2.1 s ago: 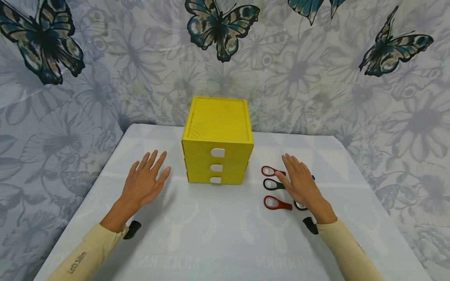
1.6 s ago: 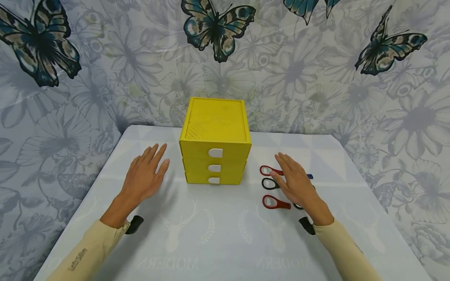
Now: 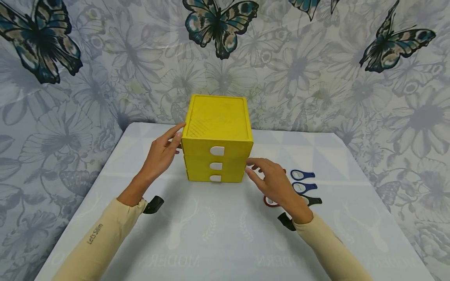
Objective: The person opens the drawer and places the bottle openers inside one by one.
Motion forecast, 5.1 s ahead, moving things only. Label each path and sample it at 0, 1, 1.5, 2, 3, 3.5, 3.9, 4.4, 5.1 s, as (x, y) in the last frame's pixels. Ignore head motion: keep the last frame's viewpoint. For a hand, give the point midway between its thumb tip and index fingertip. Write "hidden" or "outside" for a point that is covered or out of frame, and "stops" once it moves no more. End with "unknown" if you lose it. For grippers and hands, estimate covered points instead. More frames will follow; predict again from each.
yellow plastic drawer with white handle: (217, 149) (217, 149) (217, 153) (217, 165) (216, 184) stops
right hand: (246, 167) (222, 155) (222, 160) (223, 172) (222, 194) (233, 199) (248, 205) (262, 203) (268, 205)

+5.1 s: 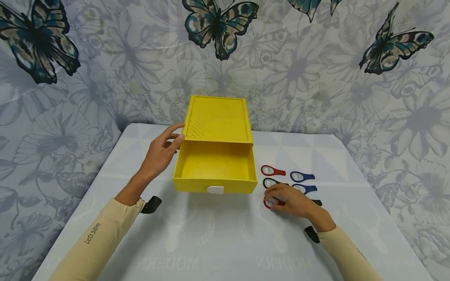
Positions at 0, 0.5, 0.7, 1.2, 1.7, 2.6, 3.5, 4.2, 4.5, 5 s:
red bottle opener: (276, 203) (275, 203) (275, 202) (277, 188) (270, 173) (266, 163) (240, 157) (209, 162) (202, 165) (197, 167)
right hand: (268, 207) (268, 208) (268, 207) (271, 193) (266, 177) (260, 169) (233, 164) (200, 171) (192, 173) (188, 176)

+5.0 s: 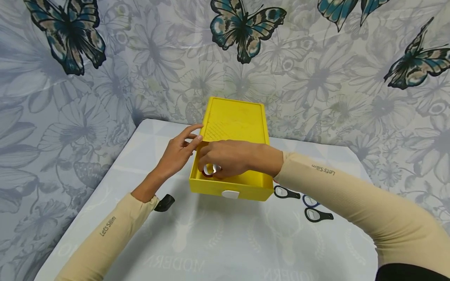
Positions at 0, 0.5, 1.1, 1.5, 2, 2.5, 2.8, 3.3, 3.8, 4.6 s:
right hand: (205, 178) (205, 177) (225, 170) (237, 167) (260, 160) (282, 165) (291, 172) (301, 191) (301, 200) (309, 216)

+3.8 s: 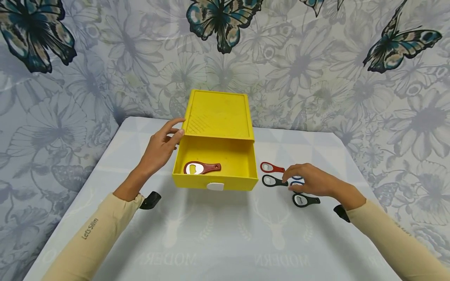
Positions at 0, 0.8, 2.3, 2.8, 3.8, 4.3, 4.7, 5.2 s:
black bottle opener: (305, 201) (303, 199) (304, 199) (302, 189) (296, 172) (294, 163) (288, 160) (279, 153)
right hand: (286, 189) (295, 203) (297, 206) (296, 195) (289, 176) (287, 167) (282, 163) (272, 157)

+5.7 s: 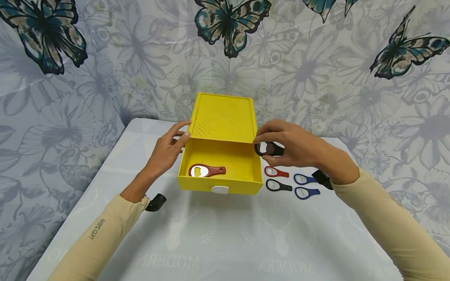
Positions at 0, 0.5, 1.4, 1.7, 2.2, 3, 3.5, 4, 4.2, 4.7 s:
black bottle opener: (269, 149) (250, 149) (233, 157) (232, 158) (227, 160) (232, 159) stops
right hand: (259, 153) (241, 154) (224, 162) (223, 164) (223, 164) (240, 168) (244, 188) (239, 205) (233, 204) (226, 198)

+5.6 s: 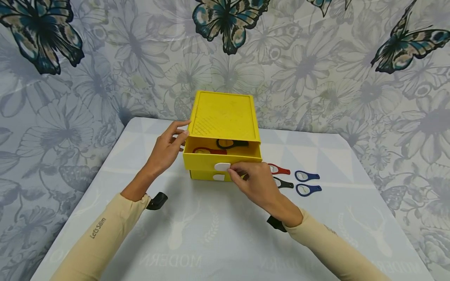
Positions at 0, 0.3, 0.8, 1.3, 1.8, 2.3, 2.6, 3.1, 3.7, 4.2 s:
yellow plastic drawer with white handle: (222, 164) (222, 156) (223, 149) stops
yellow plastic drawer with white handle: hidden (220, 165) (220, 165) (220, 165) (220, 165) (220, 163) (220, 164) (220, 165) (220, 173) (220, 183)
right hand: (228, 173) (228, 164) (228, 157) (228, 157) (228, 167) (225, 169) (225, 169) (225, 170) (226, 179) (226, 190)

